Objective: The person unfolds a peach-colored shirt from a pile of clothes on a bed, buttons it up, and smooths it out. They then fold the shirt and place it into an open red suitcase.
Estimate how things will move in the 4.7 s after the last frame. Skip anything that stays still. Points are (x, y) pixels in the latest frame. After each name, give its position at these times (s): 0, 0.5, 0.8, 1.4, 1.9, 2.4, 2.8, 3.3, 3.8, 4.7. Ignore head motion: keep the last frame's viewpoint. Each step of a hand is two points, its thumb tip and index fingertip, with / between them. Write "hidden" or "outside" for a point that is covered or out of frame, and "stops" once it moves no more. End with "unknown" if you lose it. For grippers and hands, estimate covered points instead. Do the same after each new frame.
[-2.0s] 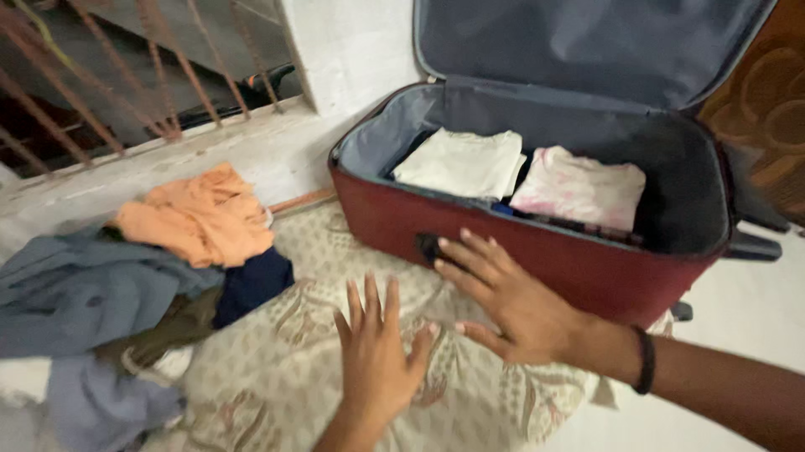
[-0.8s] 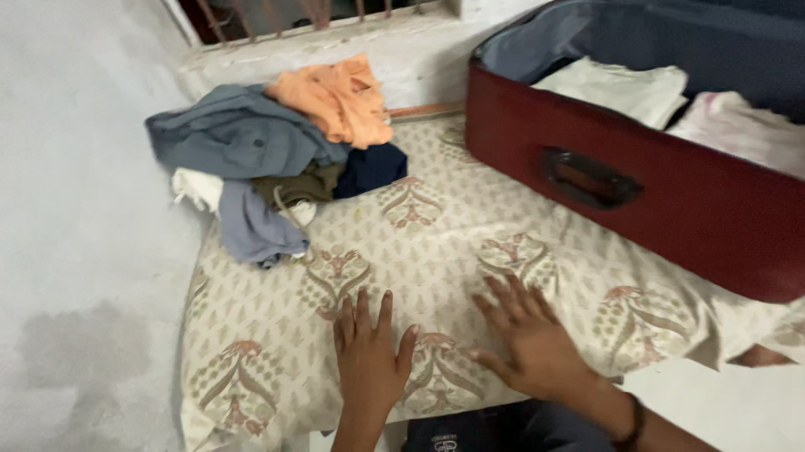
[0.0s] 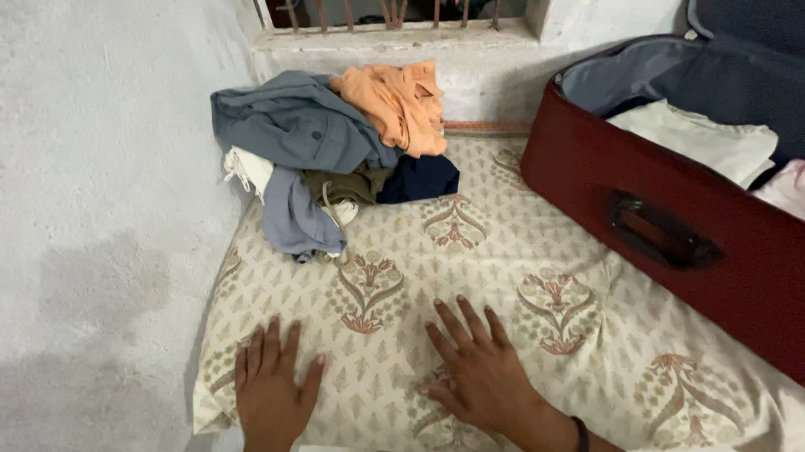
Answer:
peach button-up shirt: (396, 104) (396, 104) (396, 104) (396, 104) (396, 104) (396, 104) (396, 104) (396, 104) (442, 179) (471, 246)
left hand: (318, 358)/(294, 326) (309, 334)/(288, 332) (389, 260)/(370, 267) (441, 237)/(435, 235) (442, 242)/(439, 242) (429, 223)/(427, 219) (426, 219)/(416, 212) (432, 165)/(408, 138) (412, 176)/(415, 176) (455, 250)/(439, 211)
right hand: (422, 387)/(434, 322) (438, 307)/(438, 297) (446, 295)/(447, 286) (443, 293)/(438, 282) (446, 295)/(437, 269) (446, 291)/(444, 266) (447, 288)/(444, 267) (448, 286)/(443, 266) (457, 260)/(487, 213) (477, 317)/(457, 294)

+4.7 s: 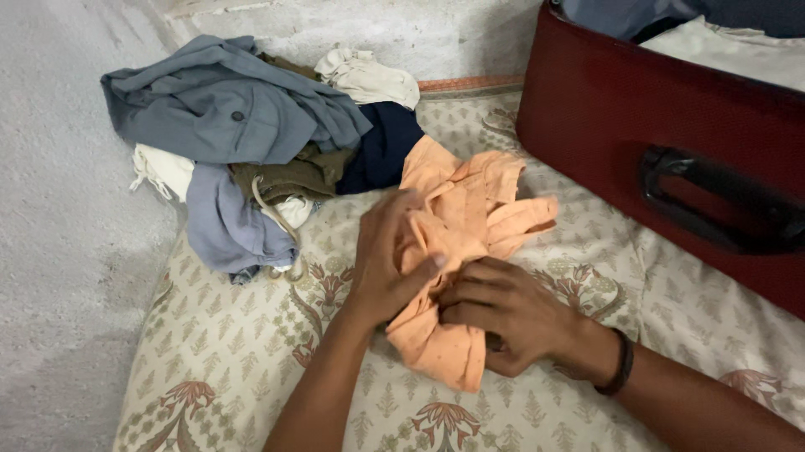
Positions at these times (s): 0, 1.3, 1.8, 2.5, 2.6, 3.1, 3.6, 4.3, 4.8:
peach button-up shirt: (459, 251) (465, 269) (462, 290) (459, 301) (460, 309) (467, 359) (499, 442) outside outside
left hand: (439, 255)/(411, 201) (433, 266)/(424, 249) (387, 248)/(413, 236) (399, 233)/(386, 263) (397, 229)/(384, 259) outside/(426, 445) outside outside outside
right hand: (476, 346)/(446, 318) (523, 220)/(515, 221) (513, 331)/(516, 324) (461, 304)/(451, 294) (457, 311)/(451, 304) outside outside outside outside

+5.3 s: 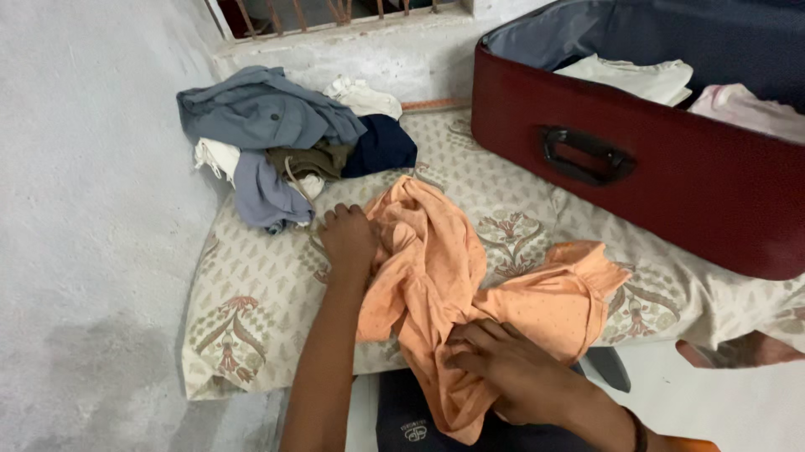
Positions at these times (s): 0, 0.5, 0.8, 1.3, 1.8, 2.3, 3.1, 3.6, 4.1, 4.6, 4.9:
peach button-up shirt: (453, 295) (452, 293) (468, 329) (466, 341) (462, 350) (463, 347) (458, 342) (448, 341) (449, 357) (456, 390) (457, 378)
left hand: (374, 222)/(357, 217) (382, 173)/(388, 179) (454, 242)/(450, 244) (450, 271)/(451, 263) (445, 302)/(436, 281) (418, 295)/(407, 293) (415, 293)/(406, 297) (330, 273)/(347, 268) (394, 316)/(399, 305) (364, 356)/(371, 335) (347, 336)/(352, 329)
right hand: (500, 405)/(444, 360) (467, 349)/(445, 324) (472, 283)/(472, 230) (455, 306)/(448, 282) (452, 302)/(454, 281) (430, 295)/(436, 284) (439, 279)/(437, 284) (426, 299)/(431, 277) (441, 302)/(421, 284) (431, 337)/(407, 331) (426, 330)/(416, 316)

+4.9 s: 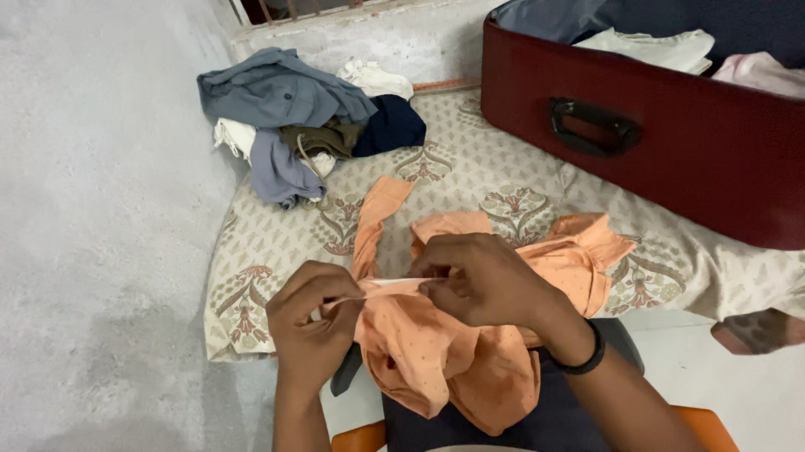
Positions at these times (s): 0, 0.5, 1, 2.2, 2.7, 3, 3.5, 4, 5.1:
peach button-up shirt: (459, 336) (436, 313) (461, 328) (440, 344) (447, 343) (445, 344) (453, 353) (450, 363) (437, 351)
left hand: (355, 296)/(359, 289) (357, 278)/(371, 266) (402, 297)/(405, 256) (358, 282)/(359, 246) (391, 283)/(394, 262) (395, 288)/(393, 264) (400, 317)/(392, 314) (375, 352)/(364, 355) (412, 296)/(425, 277)
right hand: (430, 291)/(420, 278) (457, 275)/(453, 252) (444, 292)/(452, 279) (475, 312)/(480, 300) (452, 283)/(439, 238) (463, 259)/(444, 253) (474, 275)/(473, 280) (512, 280)/(504, 288) (461, 306)/(469, 289)

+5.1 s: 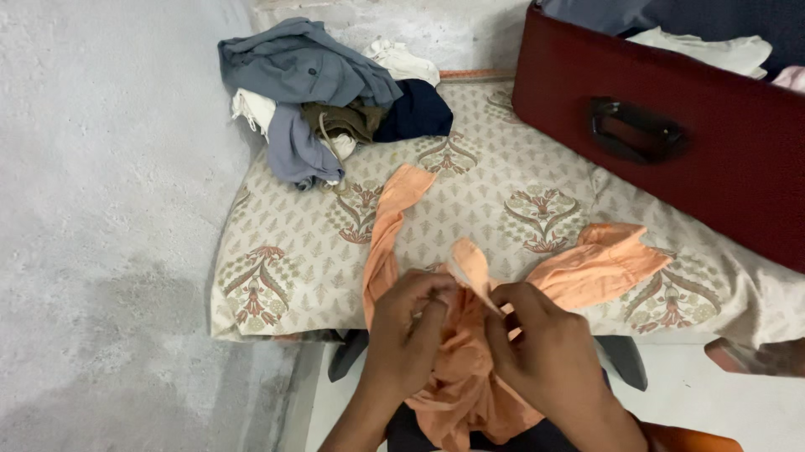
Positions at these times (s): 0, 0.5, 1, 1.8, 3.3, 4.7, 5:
peach button-up shirt: (463, 362) (485, 353) (524, 333) (542, 336) (488, 266) (520, 179) (498, 197)
left hand: (440, 301)/(452, 282) (462, 300)/(445, 284) (507, 283)/(494, 244) (514, 295)/(495, 284) (376, 173)/(340, 136) outside outside
right hand: (491, 315)/(500, 298) (527, 286)/(539, 272) (593, 255)/(599, 239) (625, 249)/(640, 244) (581, 166)/(591, 157) outside outside

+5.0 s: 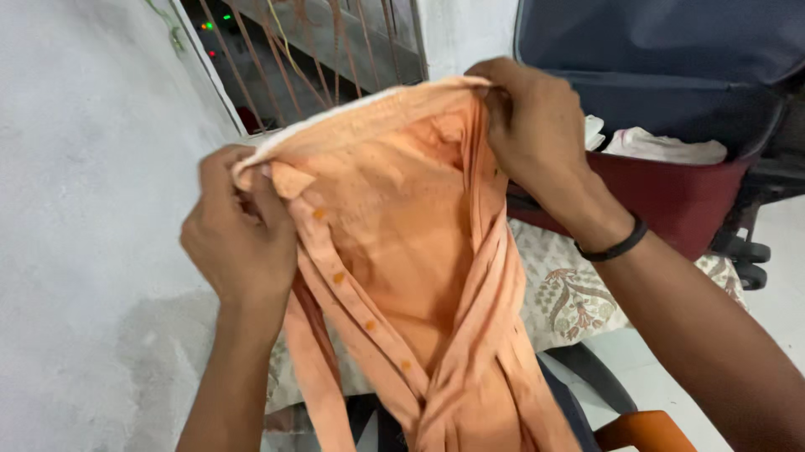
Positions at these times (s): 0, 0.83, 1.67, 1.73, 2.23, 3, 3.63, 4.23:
peach button-up shirt: (409, 282) (437, 282) (463, 409) (456, 405) (457, 405) (455, 381) (460, 362) (452, 336)
left hand: (258, 165)/(246, 150) (271, 149)/(274, 137) (357, 291)/(364, 285) (364, 279)/(367, 272) (395, 314)/(395, 304) (417, 303)/(416, 299) (428, 314)/(437, 309) (429, 304)/(431, 304)
right hand: (491, 84)/(476, 67) (538, 81)/(524, 72) (505, 267)/(505, 256) (491, 260)/(490, 249) (451, 299)/(441, 291) (449, 301)/(439, 294) (446, 317)/(435, 317) (441, 311)/(434, 303)

